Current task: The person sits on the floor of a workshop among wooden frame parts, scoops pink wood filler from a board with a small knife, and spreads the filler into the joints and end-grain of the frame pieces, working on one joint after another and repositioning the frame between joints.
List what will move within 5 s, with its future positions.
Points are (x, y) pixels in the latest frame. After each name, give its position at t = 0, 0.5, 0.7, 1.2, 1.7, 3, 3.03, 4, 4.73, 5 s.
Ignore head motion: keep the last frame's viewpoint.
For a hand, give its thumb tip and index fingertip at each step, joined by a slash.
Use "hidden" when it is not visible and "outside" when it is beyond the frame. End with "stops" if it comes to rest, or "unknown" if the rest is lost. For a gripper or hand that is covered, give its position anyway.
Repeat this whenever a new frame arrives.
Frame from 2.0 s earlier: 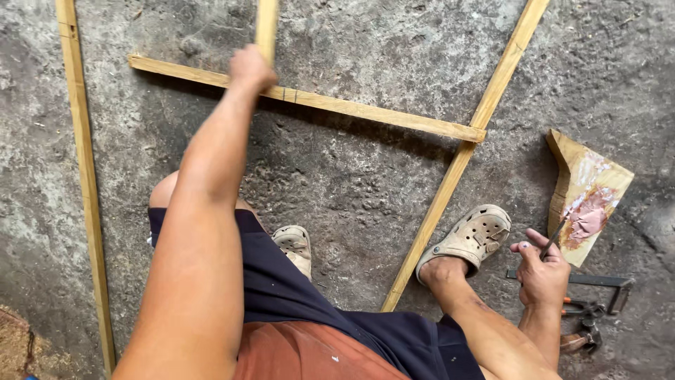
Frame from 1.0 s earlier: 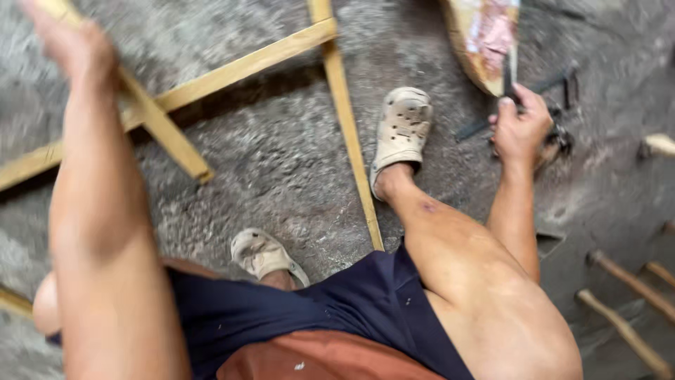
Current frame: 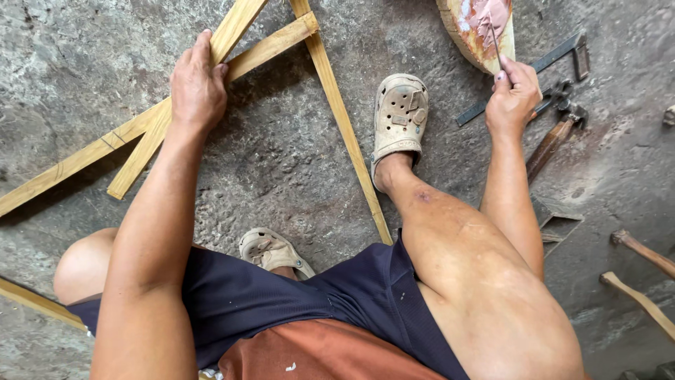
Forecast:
short wooden rail with tenon ends: (192, 84) (196, 56) (212, 67) (220, 83) (218, 88) (206, 86) (207, 85) (205, 85) (226, 83) (225, 85)
small knife with dark handle: (499, 58) (462, 62) (435, 70) (401, 80) (409, 85) (410, 87) (409, 85) (406, 93) (406, 54) (418, 48)
left hand: (222, 69)/(206, 36) (217, 61)/(222, 28) (214, 61)/(220, 52) (247, 78)/(247, 71) (246, 79)/(247, 79) (239, 81)/(242, 81) (238, 81)/(242, 81) (242, 77)/(248, 79) (259, 76)/(238, 73) (263, 80)/(240, 71)
right hand: (503, 70)/(502, 53) (468, 76)/(466, 65) (448, 88)/(444, 74) (418, 96)/(411, 74) (437, 105)/(430, 89) (429, 100)/(419, 81) (428, 98)/(420, 80) (422, 103)/(413, 91) (424, 74)/(419, 54) (435, 73)/(432, 49)

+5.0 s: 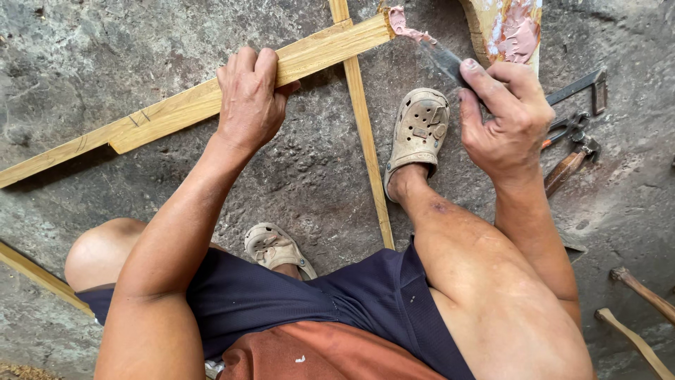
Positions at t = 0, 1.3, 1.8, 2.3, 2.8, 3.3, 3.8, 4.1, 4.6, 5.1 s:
short wooden rail with tenon ends: (258, 80) (298, 88) (297, 86) (297, 89) (297, 96) (306, 103) (277, 114) (274, 119) (270, 119) (271, 126)
small knife with dark handle: (451, 65) (444, 55) (438, 56) (427, 64) (521, 80) (517, 90) (453, 105) (433, 97) (441, 103) (449, 106)
left hand: (295, 80)/(275, 68) (316, 91)/(302, 75) (317, 89)/(301, 72) (315, 92)/(300, 71) (320, 106)/(305, 75) (317, 96)/(316, 92) (314, 105)/(297, 110) (315, 112)/(288, 115) (316, 111)/(292, 115) (320, 117)/(303, 121)
right hand: (464, 91)/(466, 68) (458, 85)/(452, 55) (446, 93)/(441, 57) (439, 95)/(433, 62) (523, 96)/(527, 80) (523, 102)/(522, 87) (471, 119)/(467, 108) (447, 106)/(444, 92) (460, 111)/(450, 99) (468, 111)/(459, 103)

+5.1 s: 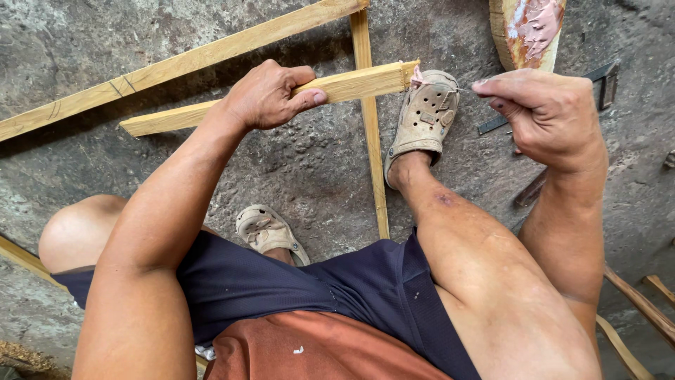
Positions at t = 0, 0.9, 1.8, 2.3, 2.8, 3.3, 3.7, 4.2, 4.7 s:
short wooden rail with tenon ends: (272, 100) (270, 104) (271, 98) (272, 92) (309, 84) (316, 84) (316, 86) (309, 89) (310, 77)
small knife with dark handle: (470, 90) (465, 83) (467, 96) (459, 83) (541, 71) (489, 63) (449, 65) (443, 72) (434, 84)
left hand: (327, 94)/(307, 97) (328, 100)/(311, 98) (325, 90)/(305, 93) (322, 86)/(305, 86) (338, 90)/(324, 78) (348, 86)/(339, 77) (352, 87)/(341, 64) (347, 89)/(339, 66) (335, 70)/(325, 60)
right hand: (490, 97)/(483, 87) (492, 93)/(480, 85) (500, 104)/(476, 94) (490, 95)/(470, 85) (544, 84)/(548, 67) (495, 83)/(492, 67) (460, 94)/(460, 66) (458, 101)/(451, 75) (450, 112)/(444, 90)

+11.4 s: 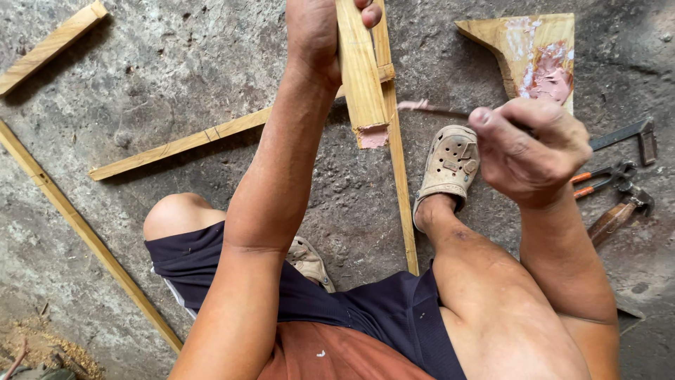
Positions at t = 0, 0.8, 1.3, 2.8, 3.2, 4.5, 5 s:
short wooden rail with tenon ends: (351, 32) (242, 73) (256, 65) (288, 73) (293, 72) hidden (336, 101)
small knife with dark handle: (459, 113) (558, 142) (526, 128) (398, 130) (397, 133) (386, 147) (391, 152)
left hand: outside (253, 48)/(248, 23) (250, 33)/(247, 40) (269, 39)/(243, 32) (268, 36)/(252, 33) unknown
right hand: (474, 118)/(461, 112) (559, 150)/(563, 138) (525, 140)/(523, 127) (416, 143)/(407, 125) (414, 151)/(405, 132) (406, 154)/(386, 148) (410, 157)/(391, 152)

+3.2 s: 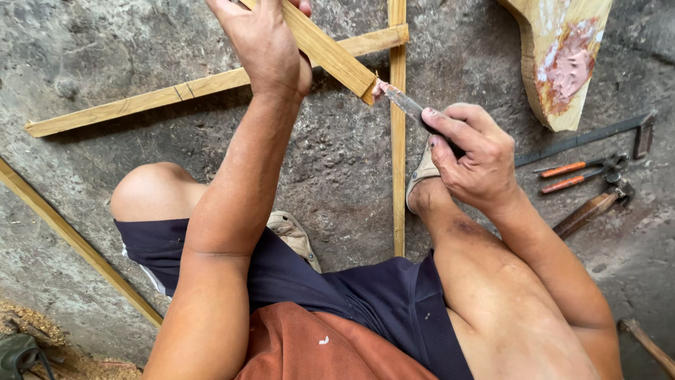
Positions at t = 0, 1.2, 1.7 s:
short wooden rail with tenon ends: (287, 21) hidden (336, 63)
small knife with dark handle: (419, 114) (411, 134) (414, 139)
right hand: (434, 137)/(428, 114) (432, 143)/(413, 136) (433, 145)/(416, 140)

